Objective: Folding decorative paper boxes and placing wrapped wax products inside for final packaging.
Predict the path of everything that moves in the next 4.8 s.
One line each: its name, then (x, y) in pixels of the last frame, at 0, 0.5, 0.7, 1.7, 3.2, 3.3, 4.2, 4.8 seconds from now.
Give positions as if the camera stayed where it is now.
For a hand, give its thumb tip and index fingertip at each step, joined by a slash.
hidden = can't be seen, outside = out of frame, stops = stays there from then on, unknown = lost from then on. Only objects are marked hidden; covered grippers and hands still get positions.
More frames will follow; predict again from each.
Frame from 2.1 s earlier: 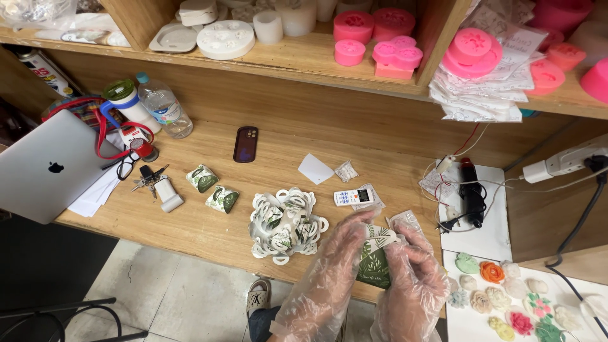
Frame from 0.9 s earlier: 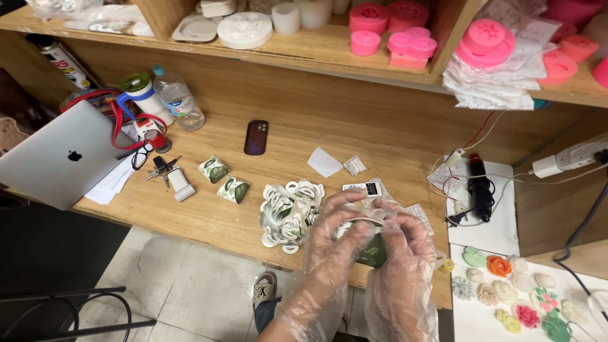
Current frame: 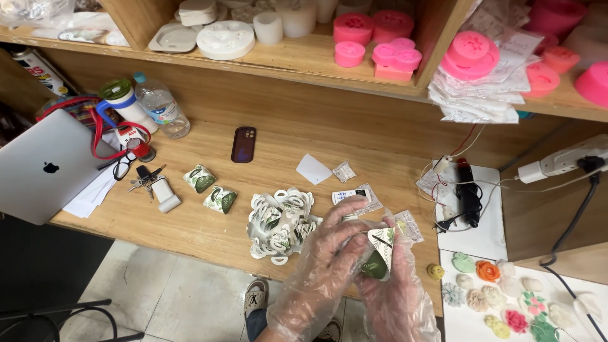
green and white leaf-patterned paper box: (376, 254) (359, 251) (338, 252) (171, 208) hidden outside outside outside
left hand: (369, 235)/(380, 227) (335, 232)/(347, 225) (319, 231)/(315, 234) (169, 196)/(181, 183) unknown
right hand: (406, 238)/(385, 220) (378, 241)/(374, 222) (360, 234)/(349, 224) (182, 201)/(200, 185) unknown

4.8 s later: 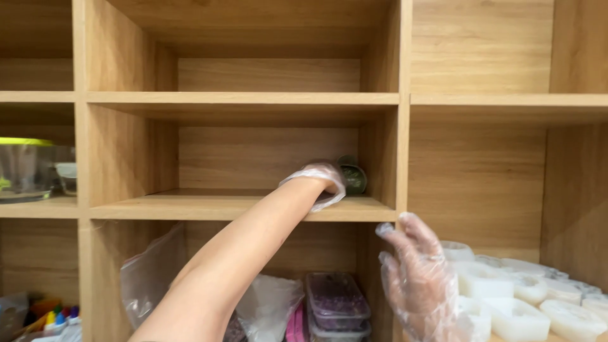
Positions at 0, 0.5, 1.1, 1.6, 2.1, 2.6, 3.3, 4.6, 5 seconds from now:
green and white leaf-patterned paper box: (351, 178) (375, 184) (375, 184) (375, 184) (375, 184) (375, 184) hidden hidden hidden
green and white leaf-patterned paper box: outside outside outside outside outside (385, 263) (366, 179) hidden hidden
left hand: (335, 191)/(330, 188) (350, 184)/(334, 180) outside outside outside (414, 290)/(368, 213) (365, 190)/(345, 192) unknown
right hand: (394, 257)/(390, 232) outside/(446, 322) outside outside outside outside/(464, 308) (392, 268)/(403, 225) outside outside

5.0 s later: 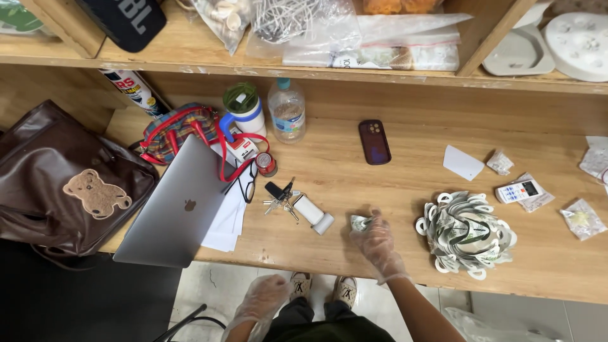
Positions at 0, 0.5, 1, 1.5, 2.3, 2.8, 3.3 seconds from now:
green and white leaf-patterned paper box: (361, 224) (349, 202) hidden hidden hidden hidden hidden
left hand: (290, 288)/(285, 291) (349, 232)/(330, 179) unknown
right hand: (354, 233)/(376, 209) (341, 217)/(354, 183) (525, 52)/outside unknown

